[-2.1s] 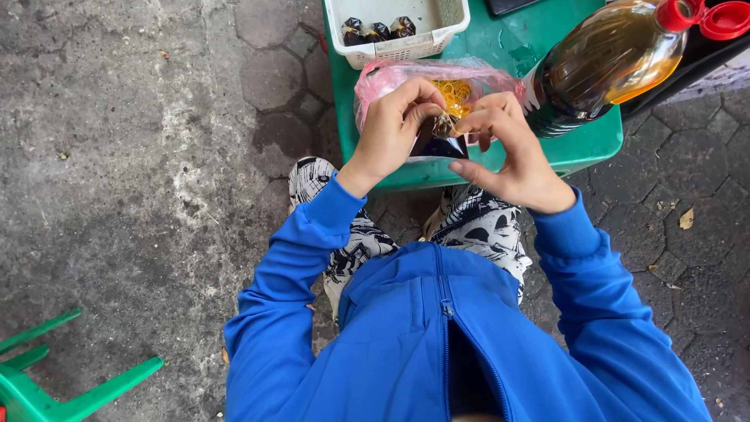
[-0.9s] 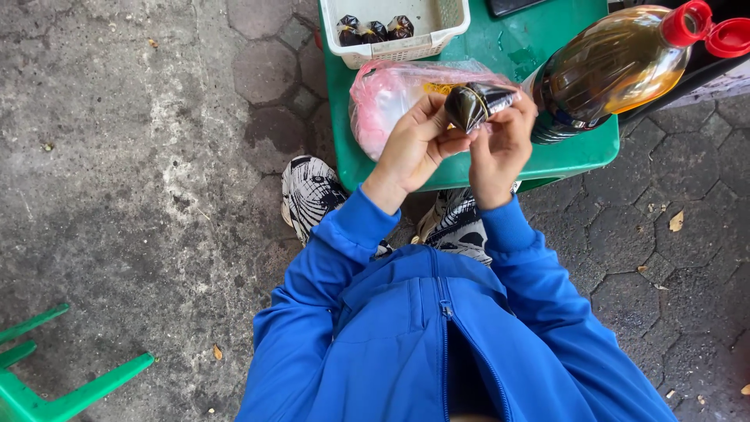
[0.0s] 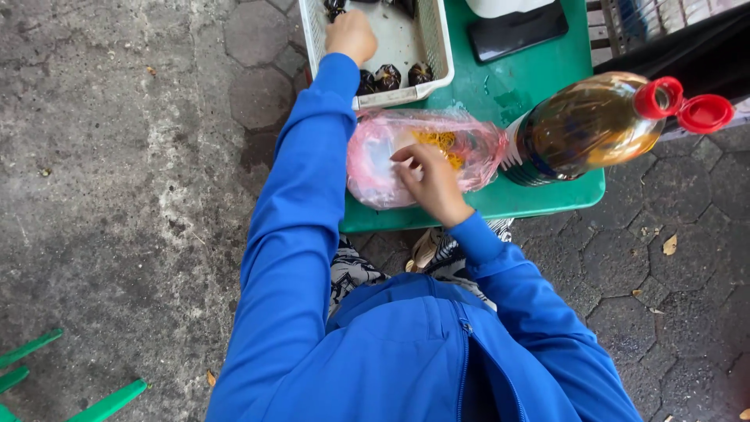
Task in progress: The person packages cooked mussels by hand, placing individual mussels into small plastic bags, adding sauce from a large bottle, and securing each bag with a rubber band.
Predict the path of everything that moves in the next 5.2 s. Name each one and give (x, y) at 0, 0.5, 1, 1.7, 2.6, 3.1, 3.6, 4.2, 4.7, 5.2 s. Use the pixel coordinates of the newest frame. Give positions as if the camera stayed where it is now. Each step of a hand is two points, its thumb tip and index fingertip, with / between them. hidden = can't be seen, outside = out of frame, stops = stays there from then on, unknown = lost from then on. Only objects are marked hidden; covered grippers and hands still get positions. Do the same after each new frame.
small clear plastic sauce bag: (335, 7) outside stops
small clear plastic sauce bag: hidden hidden hidden (402, 144) (424, 165) (427, 169) (434, 203) (454, 205) (426, 229) (425, 238)
left hand: (366, 29)/(362, 26) (406, 33)/(407, 13) (385, 162)/(389, 140) (388, 162)/(394, 152) (427, 163)/(418, 146) (415, 168)/(414, 151) (421, 186)/(413, 177) (435, 193)/(426, 184) (441, 195)/(433, 186) (437, 204)/(425, 202)
right hand: (397, 168)/(398, 160) (375, 176)/(382, 157) (411, 153)/(405, 142) (422, 136)/(424, 133) (436, 160)/(443, 162) (535, 151)/(513, 148) (547, 168)/(537, 173) (534, 190)/(517, 180) (452, 205)/(452, 192) (448, 216)/(462, 214)

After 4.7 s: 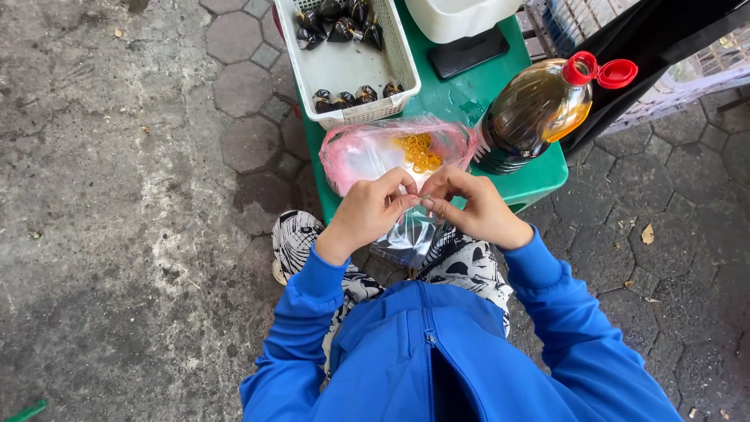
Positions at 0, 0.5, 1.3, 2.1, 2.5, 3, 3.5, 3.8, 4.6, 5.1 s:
large sauce bottle with red cap: (533, 114) (533, 114) (533, 114) (519, 107) (533, 149) (549, 158) (555, 155) (554, 154) (529, 124) (524, 112)
small clear plastic sauce bag: (408, 232) (409, 241) (426, 193) (404, 140) (438, 131) (450, 140) (445, 148) (445, 149) (449, 125) (454, 141)
left hand: (417, 198)/(408, 191) (415, 209)/(405, 209) (414, 190)/(429, 171) (385, 135)/(398, 115) (426, 115)/(438, 103) (440, 120)/(456, 113) (445, 121)/(460, 112) (446, 120)/(460, 114) (446, 92)/(457, 79) (444, 129)/(459, 113)
right hand: (428, 206)/(426, 195) (426, 217)/(440, 215) (421, 221)/(421, 200) (565, 109)/(561, 102) (558, 124)/(566, 113) (547, 134)/(553, 112) (546, 127)/(553, 111) (547, 129)/(552, 112) (586, 105)/(573, 102) (474, 143)/(489, 121)

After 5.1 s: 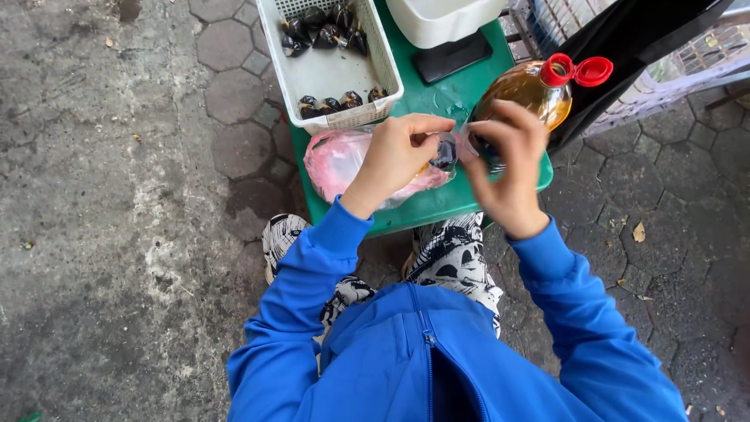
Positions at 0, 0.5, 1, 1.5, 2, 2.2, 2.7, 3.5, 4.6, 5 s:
small clear plastic sauce bag: (444, 150) (431, 165) (401, 194) (387, 199) (385, 206) (388, 209) (382, 207) (385, 169) (437, 202) (397, 181)
yellow rubber band: hidden hidden hidden hidden hidden hidden (413, 162) hidden hidden (446, 174)
left hand: (434, 138)/(448, 123) (419, 158)/(419, 148) (407, 197)/(389, 149) (388, 207)/(390, 202) (393, 198)/(386, 192) (398, 199)/(395, 191) (390, 197)/(387, 190) (386, 175)/(383, 171) (416, 182)/(409, 180) (391, 175)/(393, 170)
right hand: (464, 152)/(478, 130) (453, 160)/(457, 155) (407, 190)/(407, 184) (409, 160)/(406, 151) (406, 158)/(413, 155) (406, 174)/(406, 162) (416, 165)/(419, 161) (428, 184)/(423, 194) (409, 218)/(404, 216) (486, 174)/(483, 181)

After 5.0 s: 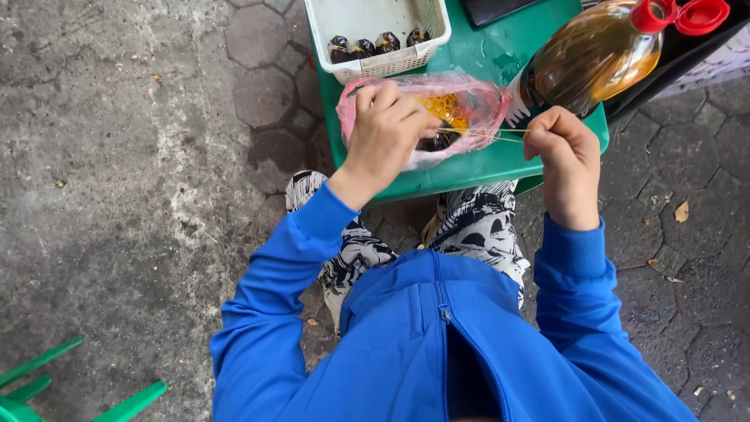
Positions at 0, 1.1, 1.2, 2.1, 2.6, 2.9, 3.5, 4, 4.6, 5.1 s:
small clear plastic sauce bag: (436, 137) (472, 173) (452, 136) (432, 158) (447, 144) (454, 147) (374, 79) (337, 48) stops
yellow rubber band: (492, 132) (464, 130) (461, 130) (446, 153) (450, 137) (457, 146) hidden hidden hidden hidden
left hand: (430, 129)/(434, 124) (464, 144)/(452, 141) (445, 120)/(437, 120) (431, 125)/(420, 120) (433, 111)/(422, 113) (425, 122)/(431, 127) unknown
right hand: (538, 134)/(533, 142) (479, 124)/(465, 132) (489, 130)/(479, 143) (452, 184)/(458, 160) (446, 165)/(455, 144) (457, 162)/(468, 157) (424, 142)/(426, 131) (419, 157)/(425, 144) (422, 143)/(429, 129) (442, 125)/(440, 123)

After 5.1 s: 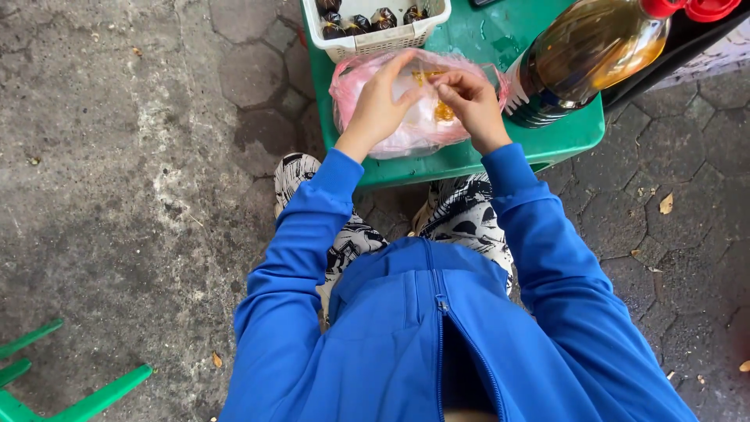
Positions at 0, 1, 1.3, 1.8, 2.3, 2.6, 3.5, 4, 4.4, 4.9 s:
large sauce bottle with red cap: (586, 56) (586, 56) (586, 56) (586, 56) (586, 56) (586, 56) (586, 56) (588, 43) (587, 100) (611, 122)
small clear plastic sauce bag: (420, 94) (438, 90) (432, 105) (447, 116) (457, 143) (465, 176) (464, 120) (454, 81) (477, 71) (495, 97)
left hand: (418, 90)/(413, 54) (436, 78)/(430, 65) (438, 80)/(431, 81) (444, 122)/(439, 107) (446, 120)/(451, 103) (445, 139)/(442, 147) (444, 106)/(463, 89) (424, 74)/(440, 50) (452, 56)/(469, 38) (498, 62)/(512, 54)
right hand: (441, 87)/(439, 85) (445, 94)/(451, 90) (444, 101)/(448, 113) (450, 134)/(451, 110) (466, 125)/(468, 114) (478, 121)/(483, 137) (549, 119)/(552, 104) (642, 46)/(645, 34) (641, 69)/(647, 57) (617, 93)/(632, 69)

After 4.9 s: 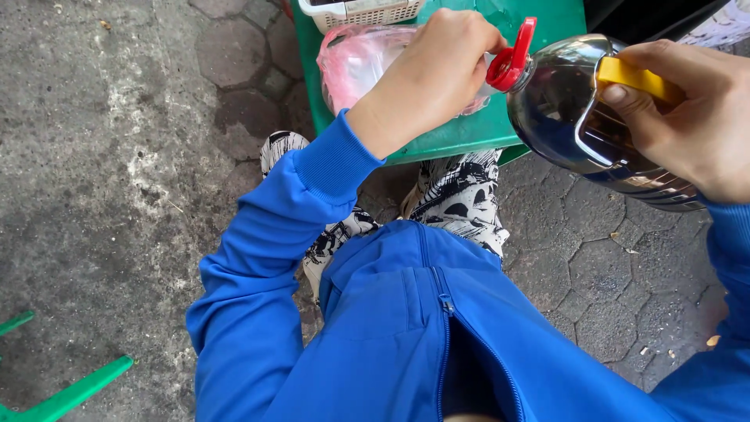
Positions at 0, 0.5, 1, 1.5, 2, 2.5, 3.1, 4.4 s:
large sauce bottle with red cap: (600, 117) (605, 112) (611, 112) (608, 112) (574, 50) (605, 17) stops
small clear plastic sauce bag: (483, 89) (481, 86) (474, 92) (480, 84) (492, 39) (510, 39) (484, 79) (446, 103)
left hand: (486, 53)/(500, 44) (481, 56)/(495, 53) (485, 52)/(505, 44) (491, 45)/(513, 35) (485, 7)/outside (494, 21)/outside (489, 64)/(502, 7) (447, 102)/(442, 91)
right hand: (606, 86)/(621, 62) (601, 76)/(612, 54) (605, 77)/(617, 55) (613, 82)/(624, 58) (644, 35)/(636, 30) (553, 56)/(582, 18) (495, 54)/(500, 36) (452, 90)/(453, 82)

